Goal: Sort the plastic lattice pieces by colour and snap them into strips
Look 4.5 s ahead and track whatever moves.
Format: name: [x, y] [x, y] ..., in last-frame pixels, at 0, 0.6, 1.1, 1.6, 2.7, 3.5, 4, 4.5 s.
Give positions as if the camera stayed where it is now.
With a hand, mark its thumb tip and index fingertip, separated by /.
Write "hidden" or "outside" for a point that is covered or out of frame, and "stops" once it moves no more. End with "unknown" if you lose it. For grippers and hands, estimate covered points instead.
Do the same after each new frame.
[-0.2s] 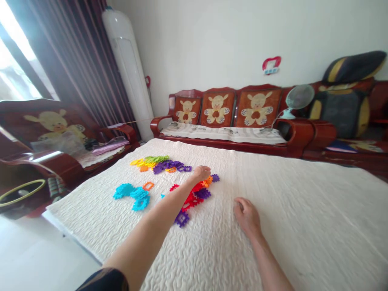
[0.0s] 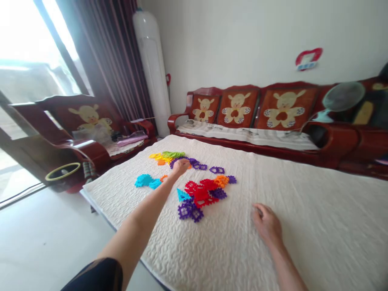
bunch of red lattice pieces: [201, 192] [201, 192] [201, 192] [209, 195] [220, 202] stops
bunch of light blue lattice pieces: [147, 182] [156, 186] [174, 188] [193, 187] [206, 191] stops
bunch of green lattice pieces: [173, 155] [173, 155] [173, 155] [173, 155] [168, 154] [180, 156] [200, 160] [215, 164]
bunch of purple lattice pieces: [190, 163] [187, 163] [187, 163] [187, 163] [187, 163] [195, 165] [215, 168] [231, 174]
bunch of yellow lattice pieces: [158, 157] [158, 157] [158, 157] [158, 157] [158, 157] [171, 160] [185, 165] [194, 170]
left hand: [187, 164]/[189, 163] [149, 173]/[150, 174] [172, 170]/[174, 172] [192, 168]/[194, 172] [185, 151]/[182, 150] [193, 159]/[188, 158] [210, 163]/[205, 162] [226, 167]/[220, 165]

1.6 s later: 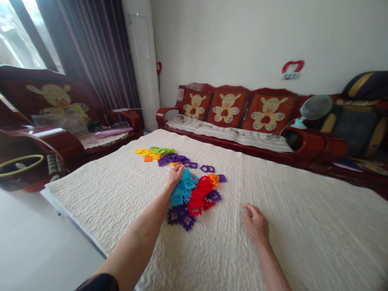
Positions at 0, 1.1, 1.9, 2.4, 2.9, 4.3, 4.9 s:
bunch of red lattice pieces: [200, 195] [211, 204] stops
bunch of light blue lattice pieces: [183, 187] [197, 191] stops
bunch of green lattice pieces: [162, 151] [156, 150] [169, 153] [191, 158] [206, 163] [208, 166] [208, 166]
bunch of purple lattice pieces: [176, 160] [176, 160] [186, 163] [205, 167] [221, 173] stops
bunch of yellow lattice pieces: [145, 153] [145, 153] [160, 157] [175, 163] [184, 168] stops
orange lattice piece: [149, 158] [149, 158] [149, 158] [149, 158] [149, 158] [148, 160] [160, 165]
left hand: [183, 167]/[185, 171] [175, 148]/[172, 147] [184, 156]/[178, 155] [201, 162]/[195, 160] [217, 167]/[211, 164] [150, 152]/[148, 151] [169, 159]/[170, 157]

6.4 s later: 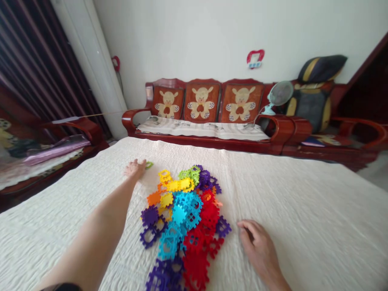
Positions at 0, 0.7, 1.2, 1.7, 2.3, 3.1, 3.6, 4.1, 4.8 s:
bunch of red lattice pieces: [203, 238] [203, 238] [203, 238] [203, 238] [203, 238] [203, 238] [203, 238] [203, 238] [216, 244]
bunch of light blue lattice pieces: [182, 221] [182, 221] [182, 221] [182, 221] [182, 221] [182, 221] [186, 212] [191, 205] [180, 218]
small green and yellow lattice pieces: [147, 165] [177, 169] [178, 172] [186, 169] hidden hidden hidden hidden hidden
purple window lattice piece: [175, 281] [175, 281] [175, 281] [175, 281] [175, 281] [179, 282] [183, 254] [193, 229] hidden
left hand: [146, 161]/[138, 161] [174, 161]/[172, 155] [173, 177]/[168, 171] [186, 168]/[181, 165] [164, 246]/[163, 219] outside/[179, 252] [187, 252]/[186, 224] [193, 217]/[190, 204] [221, 290]/[223, 249]
right hand: [244, 228]/[238, 226] [244, 229]/[238, 227] [246, 231]/[239, 228] [247, 231]/[240, 230] [246, 231]/[237, 226] [253, 257]/[242, 245] stops

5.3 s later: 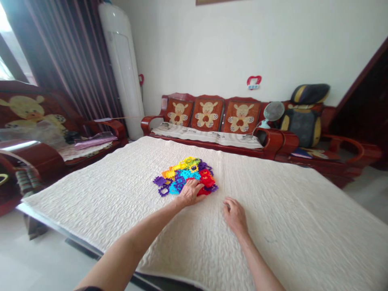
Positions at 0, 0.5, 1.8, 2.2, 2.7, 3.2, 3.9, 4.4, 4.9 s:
left hand: [204, 194]/[204, 185] [187, 170]/[186, 166] [177, 174]/[175, 173] [177, 174]/[176, 173] [177, 173]/[178, 172] [176, 168]/[177, 167] [180, 174]/[181, 168] [178, 171]/[178, 166] [194, 166]/[195, 163]
right hand: [227, 206]/[223, 202] [227, 205]/[223, 202] [229, 207]/[223, 203] [228, 207]/[223, 203] [228, 205]/[223, 202] [228, 205]/[224, 202] [218, 190]/[219, 182] [214, 190]/[214, 180] [224, 182]/[225, 178]

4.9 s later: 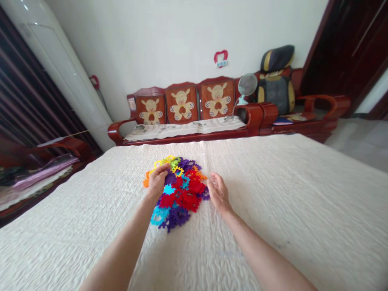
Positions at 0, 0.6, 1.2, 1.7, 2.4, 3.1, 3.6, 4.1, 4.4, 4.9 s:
purple window lattice piece: [176, 218] [176, 218] [176, 218] [169, 223] [169, 227] [173, 208] [203, 171] [198, 175] stops
purple window lattice piece: hidden hidden hidden hidden hidden [173, 216] [173, 216] [173, 216] [176, 213] [169, 204]
left hand: [168, 171]/[169, 166] [158, 175]/[160, 172] [148, 180]/[149, 174] [144, 182]/[145, 177] [145, 182]/[147, 177] stops
right hand: [210, 180]/[211, 174] [207, 184]/[208, 175] [179, 217]/[170, 208] [179, 225]/[167, 212] [179, 223]/[167, 211] [179, 210]/[172, 209] [206, 175]/[205, 169] [181, 206]/[172, 201] [177, 219]/[172, 211] [173, 204]/[170, 206]

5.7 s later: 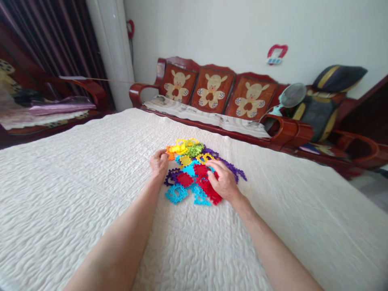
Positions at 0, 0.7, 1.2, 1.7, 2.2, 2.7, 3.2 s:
purple arch lattice piece: [172, 177] [169, 179] [177, 176] [247, 170] [258, 181] stops
right hand: [211, 171]/[205, 164] [176, 180]/[170, 177] [182, 175]/[176, 174] [250, 166]/[249, 164] [230, 181]/[225, 169] [243, 172]/[237, 165] [230, 176]/[225, 171]

